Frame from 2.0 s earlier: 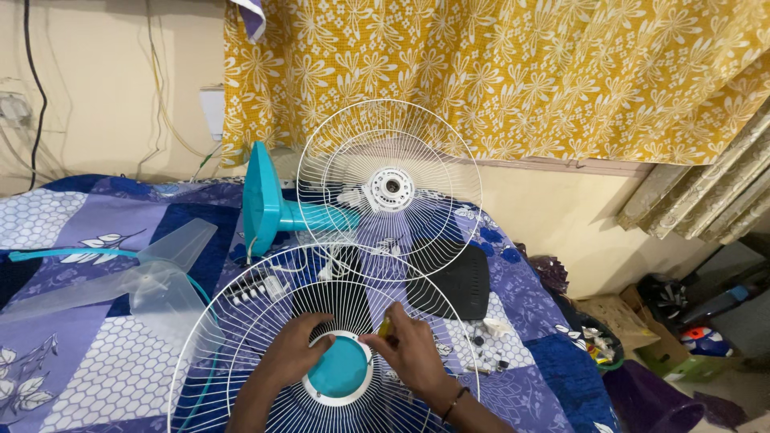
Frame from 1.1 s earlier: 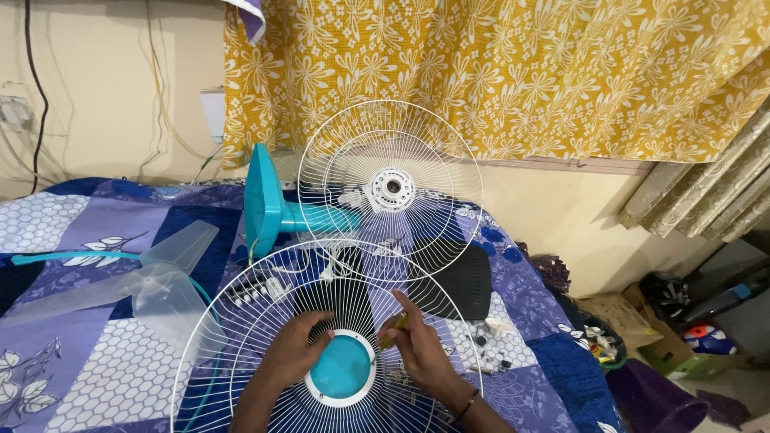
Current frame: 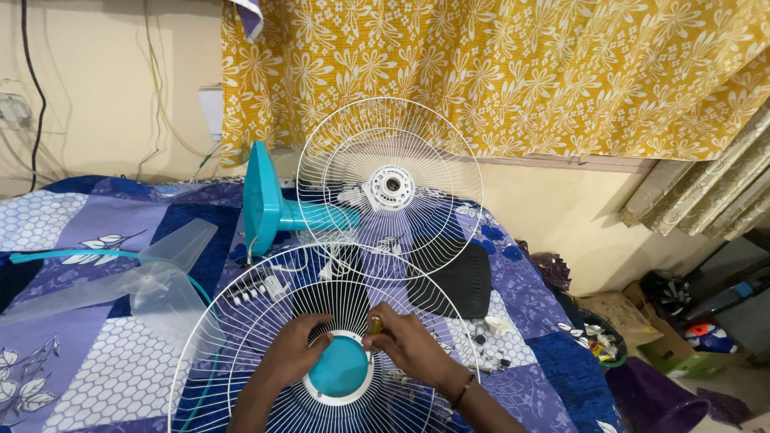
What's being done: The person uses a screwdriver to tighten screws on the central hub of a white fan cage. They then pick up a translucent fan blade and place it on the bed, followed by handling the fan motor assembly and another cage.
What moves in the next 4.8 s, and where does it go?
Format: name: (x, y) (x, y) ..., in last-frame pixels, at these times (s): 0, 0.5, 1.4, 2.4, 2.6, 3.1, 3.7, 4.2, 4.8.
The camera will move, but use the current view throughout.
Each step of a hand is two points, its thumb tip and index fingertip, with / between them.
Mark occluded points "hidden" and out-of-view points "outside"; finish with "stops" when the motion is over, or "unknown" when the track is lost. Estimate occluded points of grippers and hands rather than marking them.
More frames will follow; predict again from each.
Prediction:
yellow-handled screwdriver: (374, 328) (367, 325) (392, 323) (379, 322) (375, 325) (371, 325) (384, 325) (394, 321) (392, 325)
right hand: (365, 334)/(366, 325) (354, 337)/(363, 320) (388, 321)/(388, 288) (374, 329)/(369, 305) (367, 335)/(365, 312) (359, 335)/(365, 319) (368, 333)/(382, 318) (391, 319)/(399, 275) (386, 324)/(386, 286)

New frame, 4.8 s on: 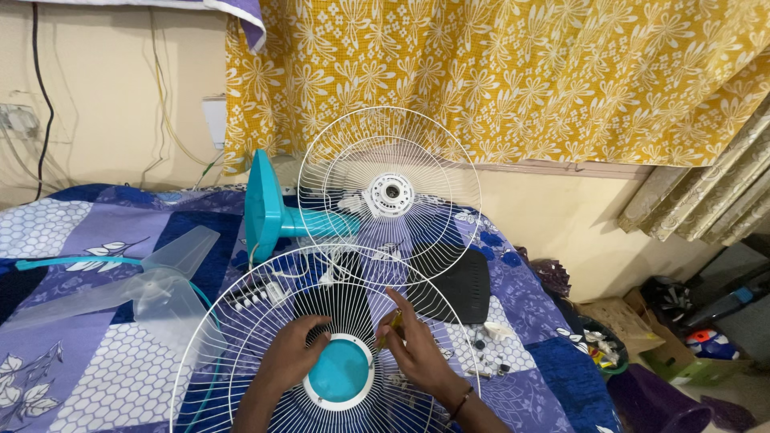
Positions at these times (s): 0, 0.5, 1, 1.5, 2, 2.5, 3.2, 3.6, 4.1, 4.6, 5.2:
yellow-handled screwdriver: (390, 330) (384, 331) (373, 332) (369, 334) (373, 333) (390, 324) (347, 313) (353, 320) (343, 350) (336, 360) (334, 359)
left hand: (330, 336)/(328, 323) (329, 337)/(327, 324) (329, 341)/(326, 327) (330, 342)/(327, 326) (328, 343)/(328, 325) (314, 348)/(325, 330) (308, 349)/(305, 320) (294, 359)/(298, 340) (302, 375)/(301, 346) stops
right hand: (384, 329)/(384, 291) (379, 334)/(375, 307) (363, 340)/(370, 331) (361, 343)/(368, 325) (361, 336)/(373, 322) (381, 318)/(389, 302) (343, 306)/(347, 279) (350, 310)/(354, 290) (342, 339)/(340, 316) (331, 360)/(325, 335) (329, 362)/(322, 334)

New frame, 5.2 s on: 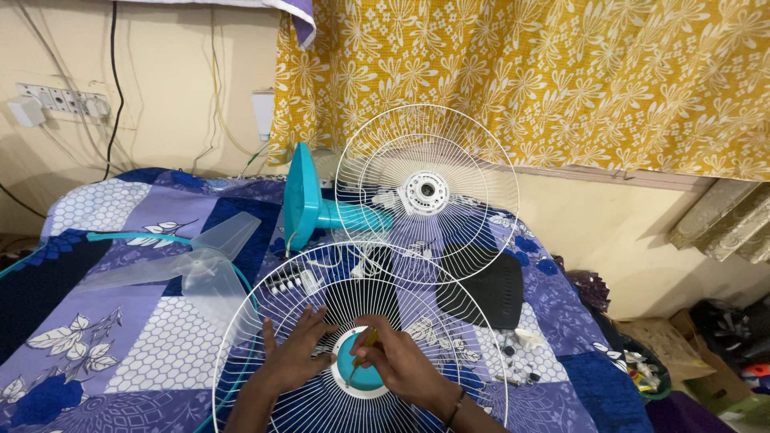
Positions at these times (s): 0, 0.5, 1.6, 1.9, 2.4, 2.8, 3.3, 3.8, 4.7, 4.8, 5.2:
left hand: (337, 361)/(335, 330) (336, 361)/(335, 329) (336, 359)/(336, 328) (335, 360)/(334, 328) (334, 360)/(334, 328) (336, 359)/(334, 327) (336, 360)/(335, 327) (336, 359)/(335, 328) (335, 358)/(335, 325) (334, 359)/(334, 327) (332, 332)/(334, 312)
right hand: (360, 350)/(355, 323) (357, 351)/(352, 326) (344, 362)/(359, 341) (361, 334)/(369, 321) (367, 340)/(358, 319) (366, 340)/(356, 322) (353, 347)/(343, 328) (355, 343)/(370, 336) (364, 341)/(352, 316) (361, 342)/(351, 318) (353, 353)/(353, 324)

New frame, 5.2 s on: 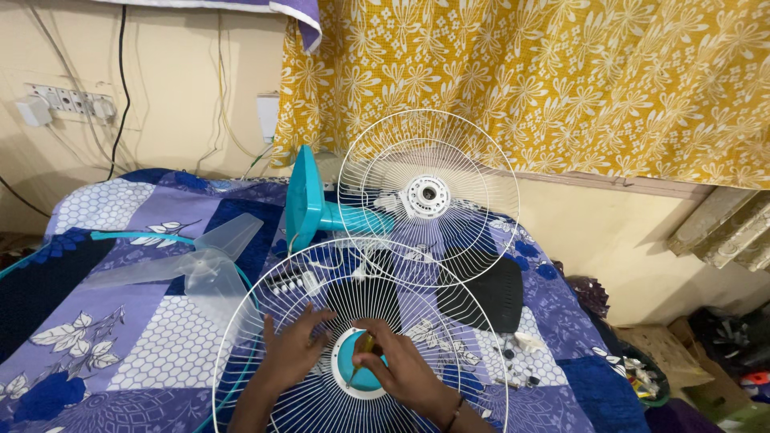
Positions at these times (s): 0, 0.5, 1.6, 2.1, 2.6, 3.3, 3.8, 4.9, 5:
yellow-handled screwdriver: (362, 350) (368, 347) (357, 353) (368, 348) (375, 333) (364, 347) (354, 354) (374, 344) (372, 348)
left hand: (333, 334)/(335, 315) (349, 359)/(360, 343) (334, 363)/(338, 340) (357, 377)/(359, 353) (328, 350)/(335, 331) (308, 358)/(330, 330) (312, 361)/(332, 334) stops
right hand: (354, 355)/(354, 327) (351, 353)/(382, 343) (343, 361)/(353, 350) (355, 338)/(378, 342) (372, 326)/(369, 315) (355, 348)/(357, 330) (342, 359)/(349, 345) (378, 337)/(367, 311) (373, 344)/(361, 322)

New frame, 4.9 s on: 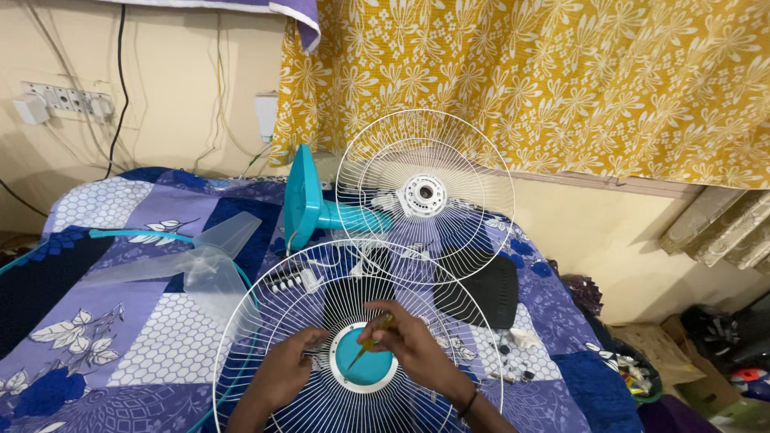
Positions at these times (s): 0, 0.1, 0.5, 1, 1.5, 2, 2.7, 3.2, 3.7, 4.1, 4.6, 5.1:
yellow-handled screwdriver: (371, 340) (369, 344) (367, 349) (366, 347) (341, 344) (349, 339) (386, 315) (369, 341) (367, 344) (365, 344) stops
left hand: (307, 363)/(326, 336) (306, 363)/(325, 336) (307, 361)/(325, 335) (307, 363)/(326, 336) (311, 356)/(327, 330) (308, 359)/(325, 329) (321, 347)/(334, 318) (317, 350)/(325, 320) (321, 352)/(325, 326) stops
right hand: (375, 334)/(364, 308) (370, 341)/(358, 319) (367, 346)/(355, 324) (367, 342)/(358, 323) (329, 351)/(334, 340) (334, 342)/(348, 334) (397, 306)/(396, 285) (375, 334)/(367, 322) (370, 341)/(366, 327) (367, 346)/(360, 332) stops

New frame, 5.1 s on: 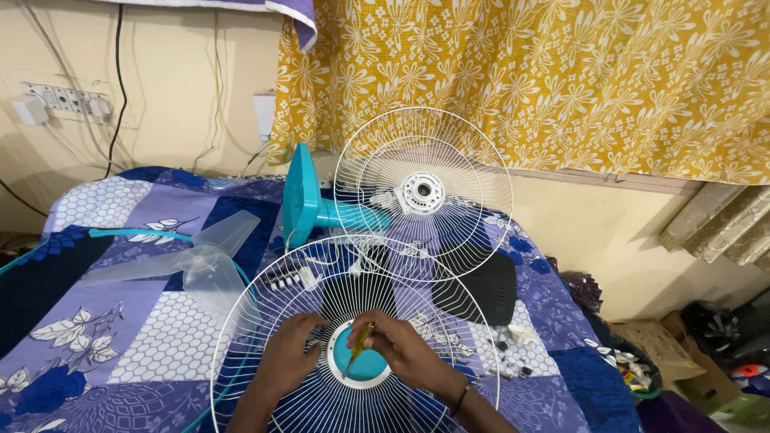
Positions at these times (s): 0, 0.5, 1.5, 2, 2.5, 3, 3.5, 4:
yellow-handled screwdriver: (359, 343) (346, 345) (348, 340) (362, 334) (379, 309) (368, 320) (366, 326) (369, 330)
left hand: (319, 349)/(325, 325) (323, 351)/(326, 321) (314, 353)/(326, 321) (316, 354)/(330, 324) (319, 354)/(330, 328) (331, 408)/(333, 321) (338, 411)/(326, 318) (340, 411)/(326, 318)
right hand: (363, 344)/(352, 330) (343, 353)/(337, 344) (345, 352)/(345, 332) (351, 340)/(370, 325) (374, 314)/(383, 306) (371, 324)/(366, 280) (366, 331)/(365, 300) (369, 328)/(371, 304)

